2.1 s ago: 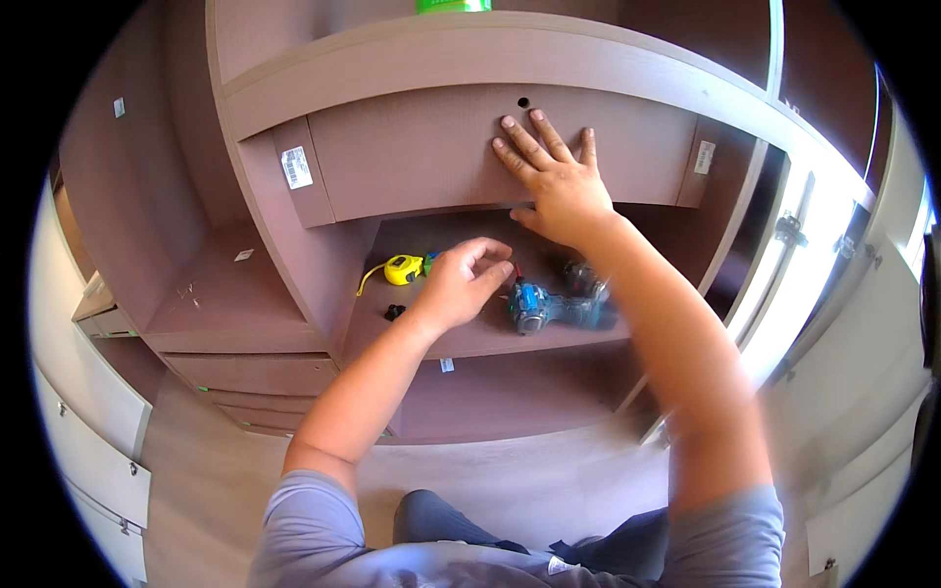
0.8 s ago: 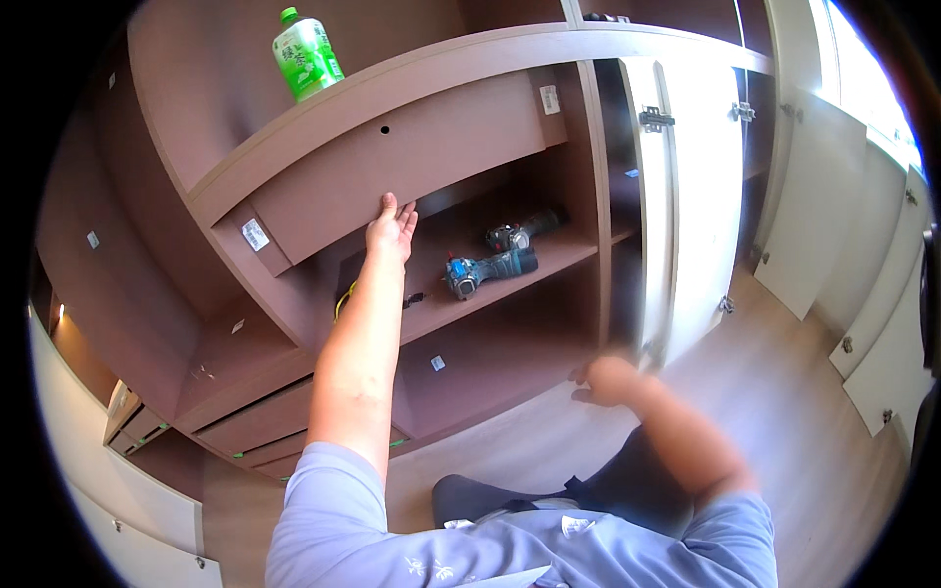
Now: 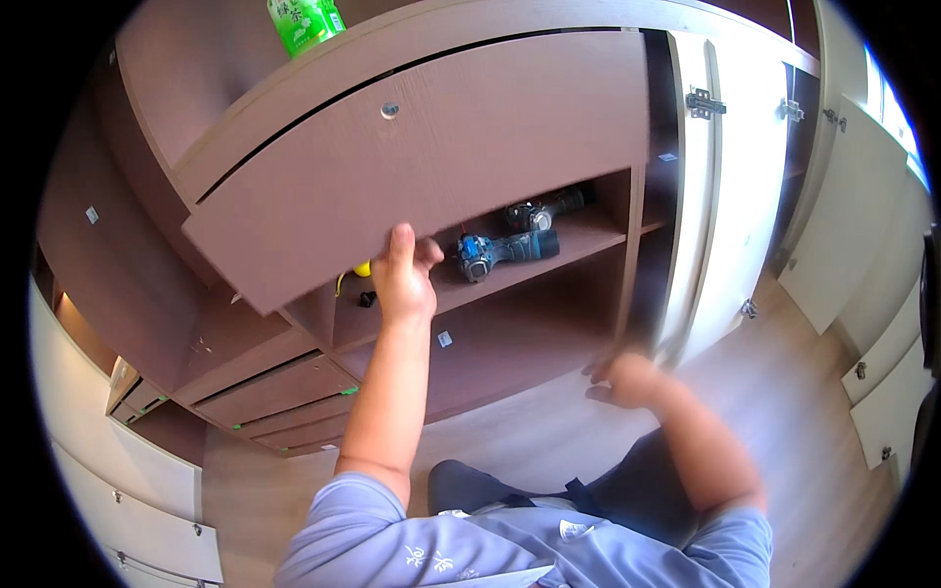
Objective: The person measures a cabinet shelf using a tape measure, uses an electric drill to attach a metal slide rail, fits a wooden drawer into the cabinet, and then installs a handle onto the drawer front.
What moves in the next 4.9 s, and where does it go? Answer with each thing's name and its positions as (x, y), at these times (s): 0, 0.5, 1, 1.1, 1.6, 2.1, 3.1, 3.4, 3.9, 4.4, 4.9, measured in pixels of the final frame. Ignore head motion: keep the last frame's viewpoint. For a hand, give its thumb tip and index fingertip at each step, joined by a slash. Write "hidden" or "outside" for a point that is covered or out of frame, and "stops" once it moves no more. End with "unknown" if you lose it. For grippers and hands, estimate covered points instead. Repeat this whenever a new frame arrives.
brown wooden drawer with a round hole: (419, 165) (410, 128) (410, 128) (410, 128) (410, 128) (410, 128) (419, 128) (421, 139) (432, 139) stops
black drawer lock body: (366, 298) (366, 298) (366, 298) (366, 298) (357, 294) (383, 303) (374, 295) (371, 301) (346, 217) (392, 159) (365, 149)
small metal lock ring: hidden (398, 297) (398, 297) (398, 297) (398, 297) (396, 298) hidden hidden (371, 224) (381, 179) (393, 131)
left hand: (396, 224)/(410, 217) (468, 309)/(469, 311) (388, 305)/(386, 301) (359, 300)/(354, 295) (368, 292)/(361, 288) (403, 306)/(397, 296) (393, 290)/(386, 289) (392, 296)/(385, 292) (381, 261)/(385, 245) (390, 160)/(432, 151) (430, 159)/(408, 146)
right hand: (591, 393)/(589, 373) (598, 394)/(598, 375) (600, 391)/(598, 370) (600, 391)/(598, 370) (597, 385)/(595, 364) (589, 378)/(587, 362) (486, 130)/(483, 139) (496, 147)/(495, 152) (465, 256)/(467, 231) (437, 158)/(419, 126) (465, 137)/(442, 88)

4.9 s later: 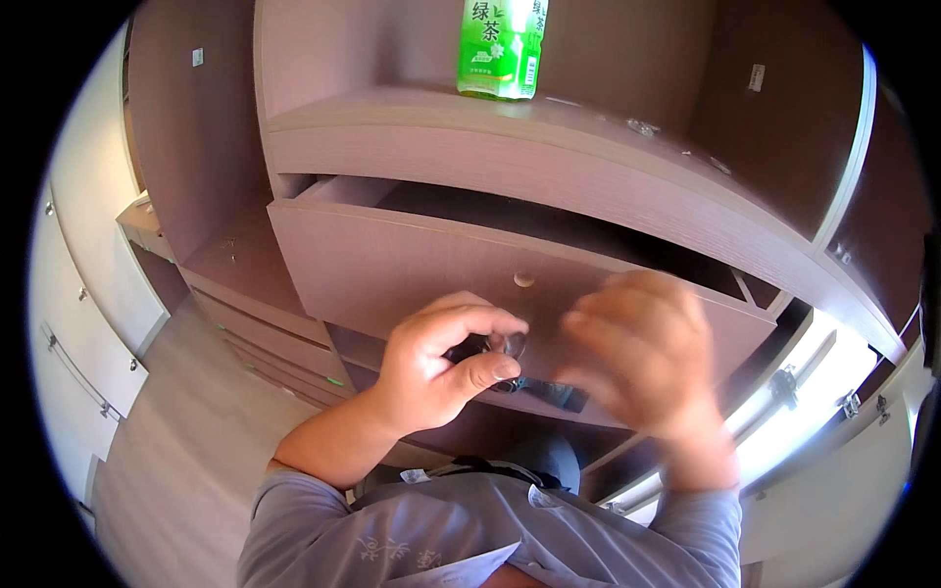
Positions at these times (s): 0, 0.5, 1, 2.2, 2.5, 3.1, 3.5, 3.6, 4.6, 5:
brown wooden drawer with a round hole: (522, 301) (522, 301) (522, 301) (522, 301) (522, 301) (522, 301) (522, 301) (522, 301) (544, 353) (522, 351)
black drawer lock body: (468, 348) (469, 322) (470, 297) (492, 304) (494, 297) (512, 278) (482, 285) (474, 288) hidden hidden
small metal lock ring: (507, 344) (524, 285) (524, 283) (514, 282) (516, 282) hidden hidden hidden hidden hidden
left hand: (523, 377)/(514, 328) (506, 303)/(515, 270) (504, 292)/(519, 263) (501, 302)/(489, 276) (500, 299)/(496, 262) (499, 292)/(514, 227) (479, 275)/(475, 246) (462, 276)/(460, 251) (443, 271)/(431, 274) (458, 256)/(450, 256)
right hand: (570, 372)/(585, 320) (631, 298)/(655, 254) (634, 300)/(654, 260) (627, 319)/(651, 256) (627, 318)/(650, 257) (626, 317)/(649, 255) (627, 318)/(646, 254) (628, 325)/(649, 259) (625, 361)/(653, 306) (625, 347)/(656, 294)

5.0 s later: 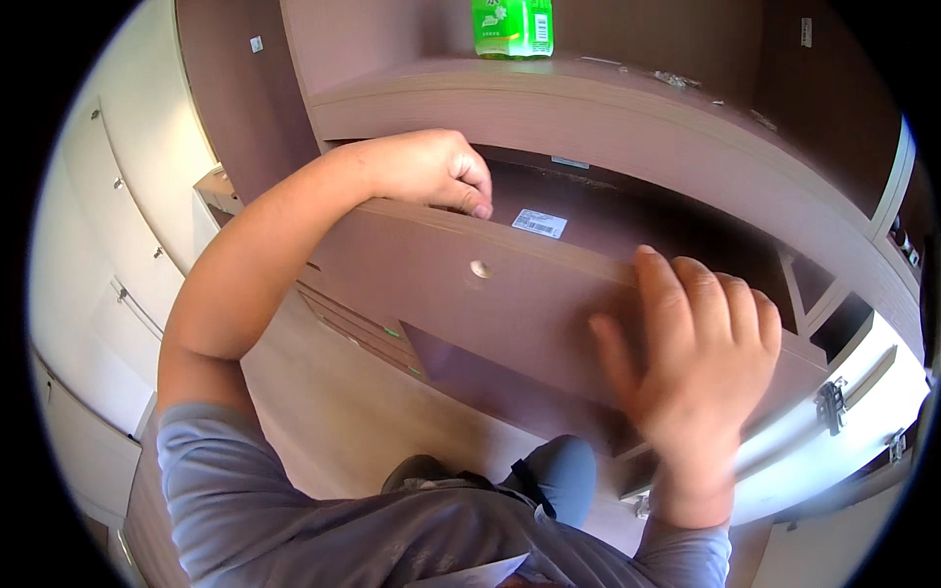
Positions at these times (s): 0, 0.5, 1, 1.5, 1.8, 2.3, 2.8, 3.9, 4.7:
brown wooden drawer with a round hole: (507, 306) (448, 342) (456, 339) (418, 376) stops
small metal lock ring: hidden hidden hidden (402, 351) (449, 344) (439, 324) (434, 325) hidden hidden
left hand: (477, 212)/(471, 213) (403, 219)/(397, 217) (309, 274)/(361, 215) (415, 351)/(384, 337) (410, 324)/(410, 236) (411, 309)/(409, 257) (417, 312)/(413, 255) (418, 310)/(397, 287) (406, 329)/(405, 320)
right hand: (617, 315)/(654, 257) (600, 351)/(670, 323) (604, 368)/(670, 320) (395, 369)/(425, 346) (457, 365)/(481, 361) (439, 345)/(466, 361) (481, 354)/(510, 330) (512, 335)/(533, 265) (506, 346)/(532, 280)

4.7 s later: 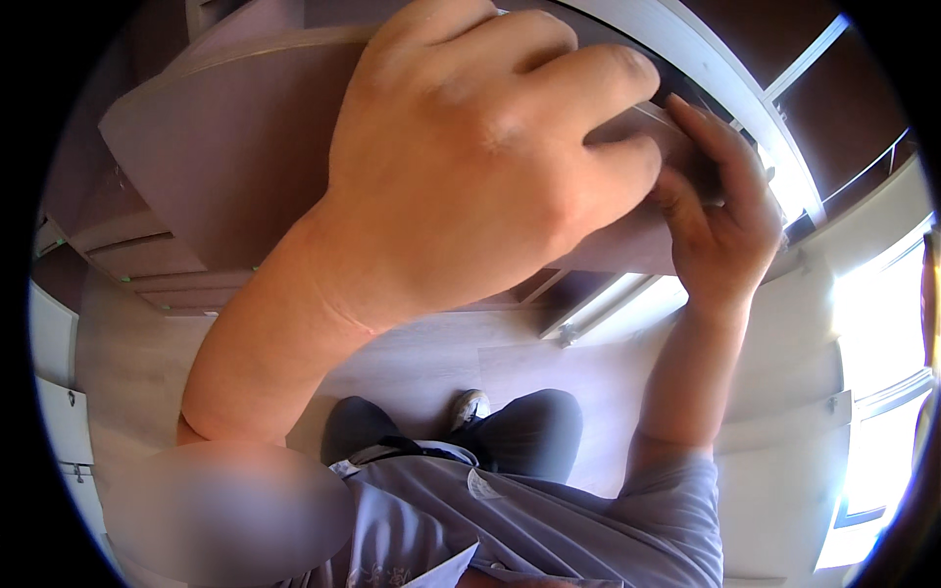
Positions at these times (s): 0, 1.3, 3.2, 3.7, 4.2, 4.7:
left hand: (592, 159)/(635, 141) (597, 109)/(619, 95) (620, 137)/(582, 101) (615, 148)/(619, 102) (604, 139)/(605, 96) (612, 143)/(620, 96)
right hand: (631, 169)/(677, 113) (613, 133)/(656, 89) (626, 131)/(647, 105) (645, 143)/(669, 111) (639, 143)/(664, 106) (636, 145)/(656, 100)

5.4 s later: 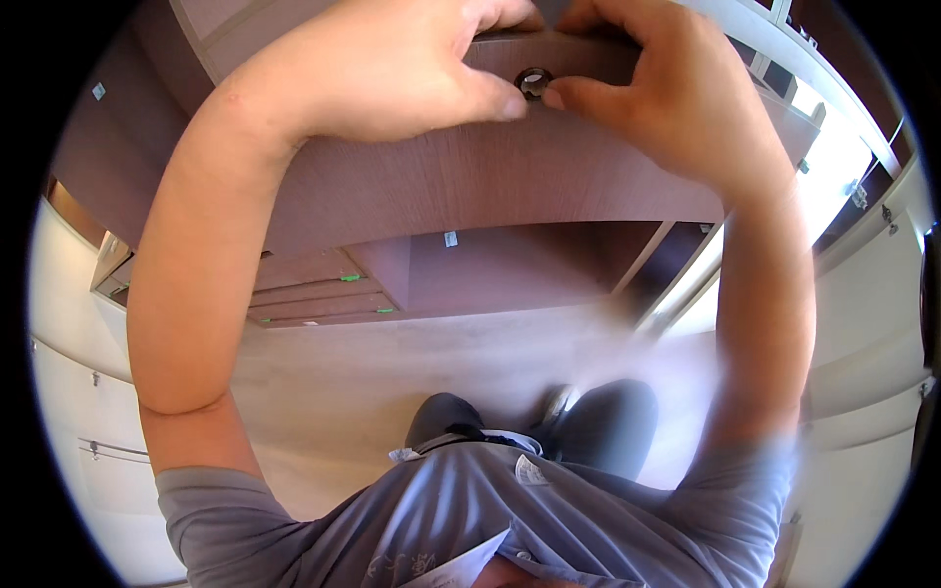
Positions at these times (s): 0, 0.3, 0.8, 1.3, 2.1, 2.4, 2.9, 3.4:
small metal lock ring: (534, 84) (532, 69) hidden hidden (519, 68) (524, 71) stops
left hand: (549, 100)/(554, 50) (547, 83)/(543, 46) (544, 77)/(506, 51) (543, 72)/(499, 52) (529, 37)/(524, 42) (509, 18)/(514, 26) (454, 41)/(460, 23) (508, 91)/(510, 30)
right hand: (580, 96)/(596, 46) (585, 104)/(591, 36) (554, 96)/(595, 62) (554, 98)/(593, 50) (545, 74)/(589, 54) (552, 82)/(576, 41) (544, 84)/(601, 62) (606, 112)/(618, 24)

